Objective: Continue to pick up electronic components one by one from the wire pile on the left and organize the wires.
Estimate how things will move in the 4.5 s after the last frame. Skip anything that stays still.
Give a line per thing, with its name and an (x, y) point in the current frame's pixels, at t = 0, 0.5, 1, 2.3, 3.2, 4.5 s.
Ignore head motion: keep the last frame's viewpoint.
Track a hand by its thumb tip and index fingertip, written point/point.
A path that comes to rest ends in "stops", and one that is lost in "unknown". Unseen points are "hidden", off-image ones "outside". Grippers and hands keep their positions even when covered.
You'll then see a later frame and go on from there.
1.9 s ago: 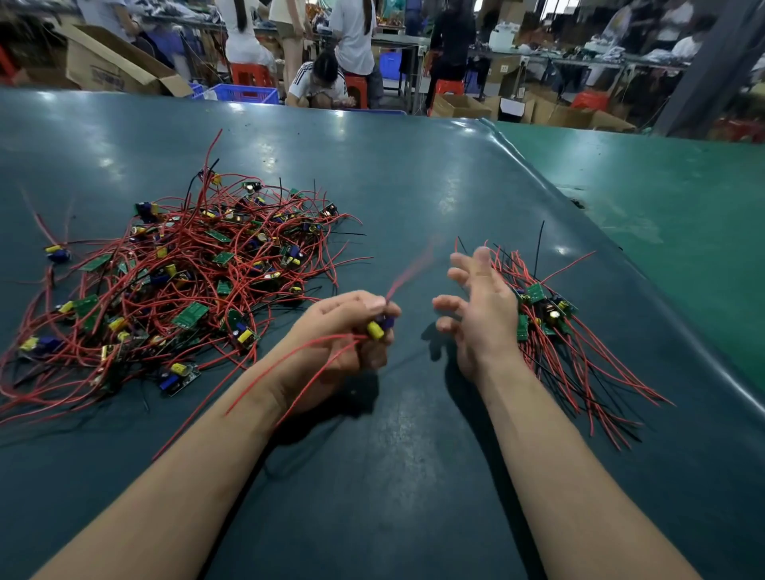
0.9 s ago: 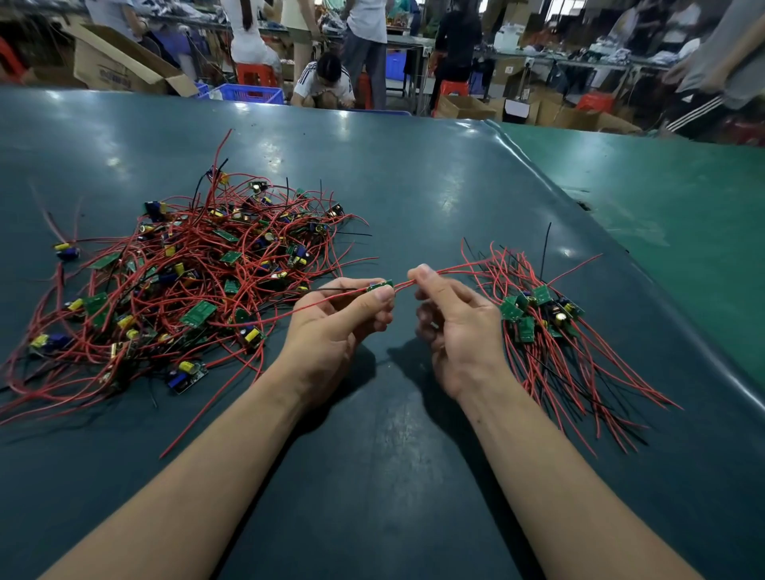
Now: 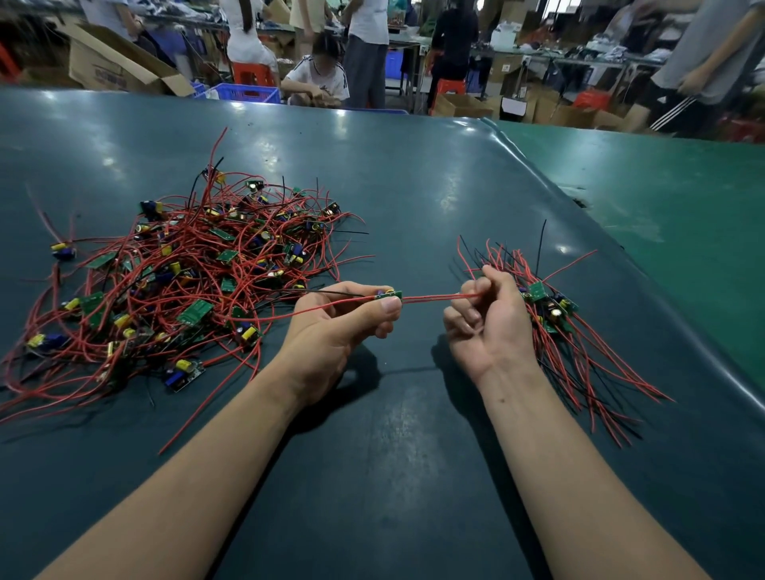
small circuit board with red and black wires: (387, 295) (378, 288) (382, 289) (389, 289) (529, 300) (529, 300)
small circuit board with red and black wires: (246, 332) (246, 332) (246, 332) (246, 332) hidden (407, 293)
left hand: (394, 308)/(391, 299) (391, 300)/(387, 291) (390, 301)/(384, 292) (383, 273)/(390, 298) (276, 286)/(247, 278) (404, 302)/(402, 288)
right hand: (478, 266)/(479, 281) (510, 255)/(478, 266) (403, 276)/(388, 287) (385, 290)/(382, 323) (496, 264)/(468, 278) (413, 272)/(417, 285)

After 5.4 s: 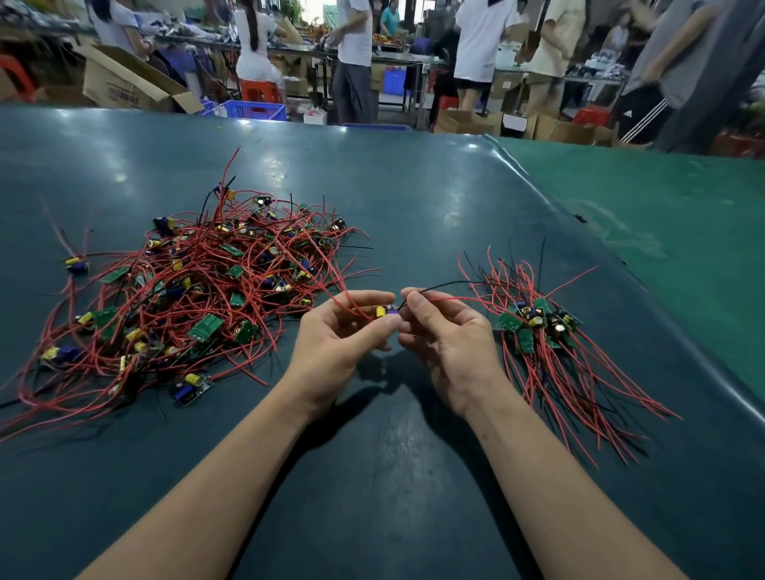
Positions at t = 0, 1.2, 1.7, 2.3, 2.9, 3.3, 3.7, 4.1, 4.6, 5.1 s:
small circuit board with red and black wires: (386, 312) (386, 304) (367, 294) (389, 310) (385, 302) (349, 280) (387, 340) (391, 341) (393, 362) (379, 342)
left hand: (395, 321)/(392, 301) (394, 315)/(387, 300) (375, 302)/(369, 291) (398, 323)/(389, 305) (388, 312)/(378, 296) (341, 277)/(350, 275) (394, 307)/(394, 341) (402, 323)/(411, 343) (410, 343)/(408, 372) (395, 322)/(400, 347)
right hand: (406, 298)/(403, 294) (484, 280)/(465, 289) (422, 296)/(426, 290) (423, 288)/(409, 294) (495, 273)/(474, 286) (456, 282)/(439, 295) (392, 314)/(389, 333) (396, 315)/(385, 317) (435, 288)/(445, 297) (462, 271)/(444, 286)

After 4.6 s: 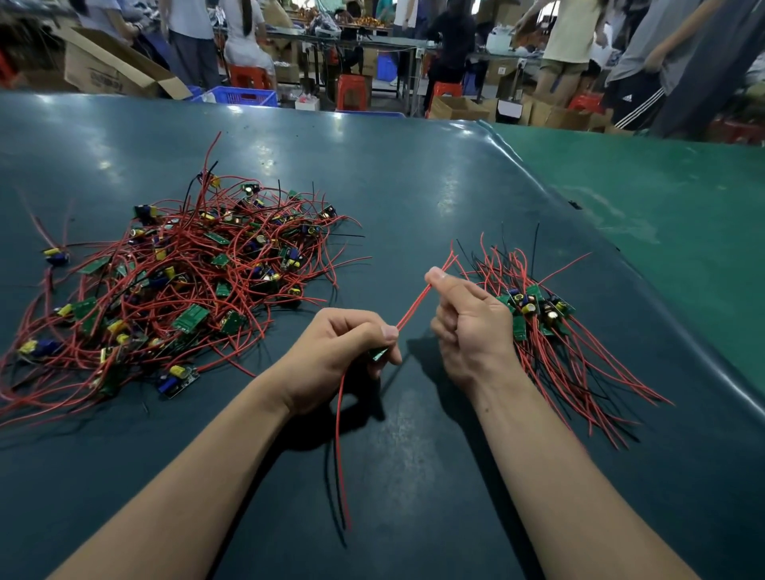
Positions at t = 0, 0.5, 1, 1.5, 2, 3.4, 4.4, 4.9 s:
small circuit board with red and black wires: (380, 352) (365, 330) (377, 350) (368, 319) (410, 276) (502, 325) stops
small circuit board with red and black wires: (190, 318) (190, 318) (190, 318) (190, 318) (190, 318) hidden (403, 309) (379, 298)
left hand: (396, 332)/(396, 361) (383, 311)/(387, 336) (398, 333)/(392, 359) (382, 297)/(395, 314) (318, 260)/(344, 275) (224, 319)/(212, 286) (399, 321)/(427, 299) (376, 309)/(365, 265)
right hand: (424, 276)/(434, 285) (451, 257)/(433, 273) (416, 283)/(421, 284) (435, 264)/(431, 283) (399, 285)/(413, 274) (410, 284)/(408, 295) (379, 307)/(370, 292) (401, 287)/(410, 270)

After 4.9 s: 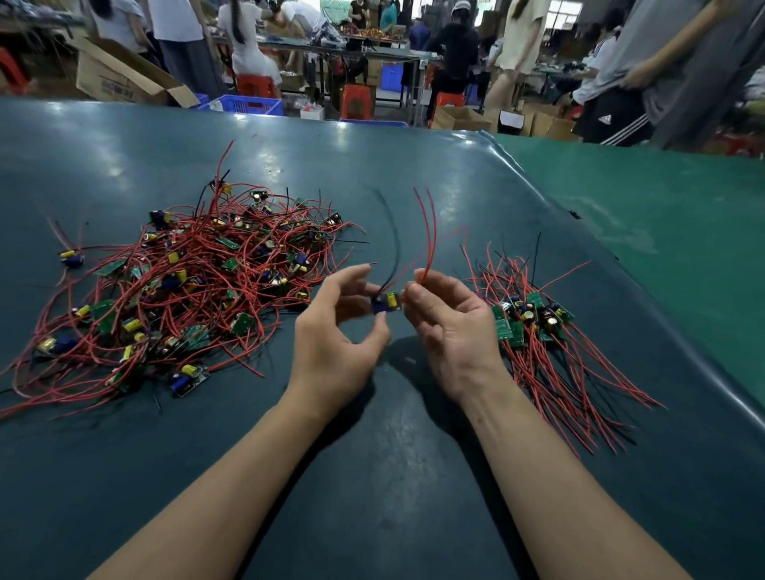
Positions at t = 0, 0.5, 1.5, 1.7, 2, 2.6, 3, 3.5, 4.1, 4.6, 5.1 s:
small circuit board with red and black wires: (385, 303) (367, 296) (371, 371) (372, 378) (370, 381) (366, 377) (365, 382) (367, 361) (373, 368) (383, 318) (386, 340)
left hand: (382, 313)/(371, 271) (340, 281)/(345, 281) (392, 327)/(409, 345) (395, 334)/(408, 353) (404, 338)/(414, 354) (393, 334)/(411, 355) (400, 341)/(413, 364) (387, 318)/(405, 332) (403, 328)/(415, 348) (390, 325)/(385, 310) (393, 351)/(403, 324)
right hand: (405, 292)/(414, 276) (410, 292)/(419, 290) (409, 293)/(400, 302) (410, 297)/(404, 295) (423, 288)/(417, 271) (431, 284)/(423, 275) (435, 286)/(429, 278) (389, 301)/(377, 314) (438, 276)/(428, 291) (393, 302)/(393, 312) (477, 263)/(469, 271)

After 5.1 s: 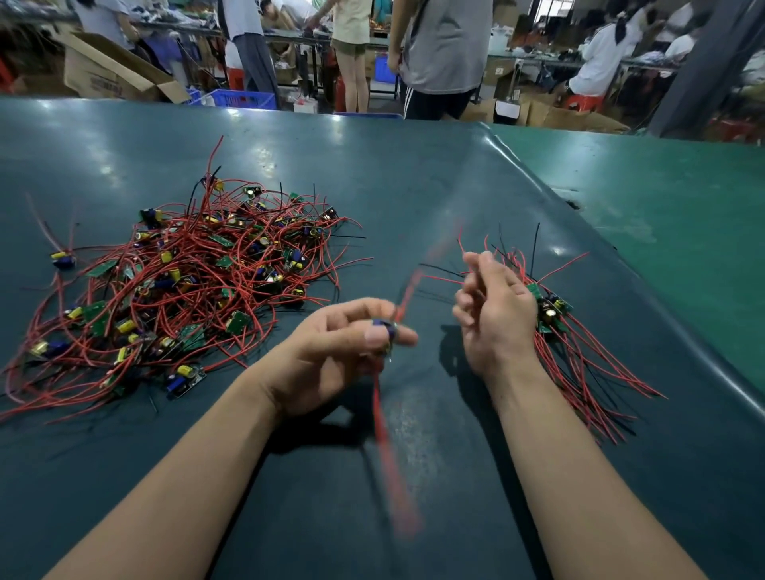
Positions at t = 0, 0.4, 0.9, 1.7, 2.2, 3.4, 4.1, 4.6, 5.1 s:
small circuit board with red and black wires: (382, 336) (351, 275) (378, 295) (388, 311) (383, 305) (370, 292) (362, 326) (421, 323) (483, 321)
left hand: (390, 347)/(400, 319) (353, 297)/(345, 269) (387, 314)/(372, 282) (401, 321)/(389, 300) (393, 316)/(384, 297) (360, 277)/(371, 314) (364, 287)/(353, 334) (336, 267)/(317, 332) (254, 292)/(217, 284)
right hand: (475, 255)/(466, 264) (369, 302)/(358, 289) (388, 279)/(392, 291) (424, 287)/(416, 269) (462, 260)/(447, 266) (367, 305)/(379, 293) (344, 333)/(372, 331) (481, 269)/(458, 285) (395, 295)/(392, 308)

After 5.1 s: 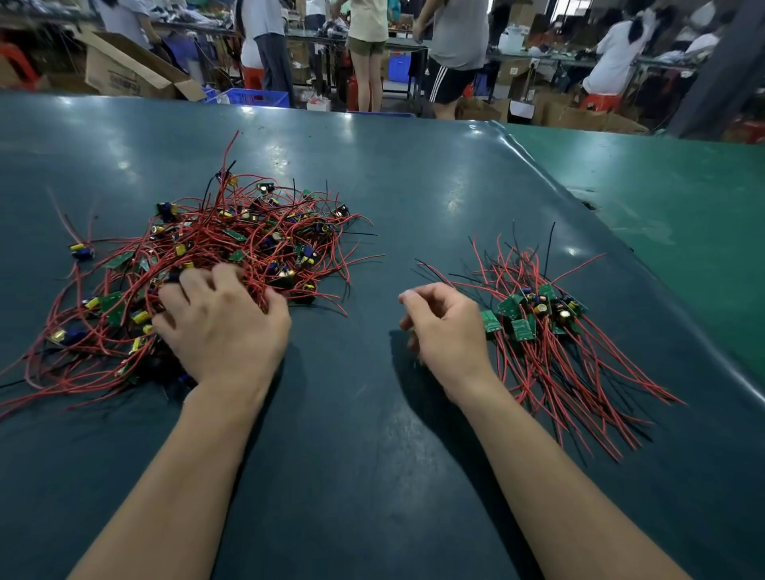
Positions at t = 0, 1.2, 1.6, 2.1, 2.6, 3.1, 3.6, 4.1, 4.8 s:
small circuit board with red and black wires: hidden hidden (405, 278) (466, 289) (380, 273) (378, 279) (394, 282) (386, 282) (374, 281)
left hand: (267, 287)/(230, 278) (413, 319)/(417, 300) (375, 284)/(360, 332) (386, 306)/(402, 300) (374, 278)/(368, 278) (384, 278)/(366, 285) (387, 287)/(390, 268) (394, 295)/(395, 275) (386, 292)/(369, 275)
right hand: (407, 293)/(404, 305) (384, 313)/(372, 299) (467, 241)/(430, 251) (510, 238)/(492, 256) (411, 278)/(394, 264) (404, 278)/(388, 274) (434, 267)/(422, 276) (403, 284)/(403, 280) (400, 305)/(392, 280)

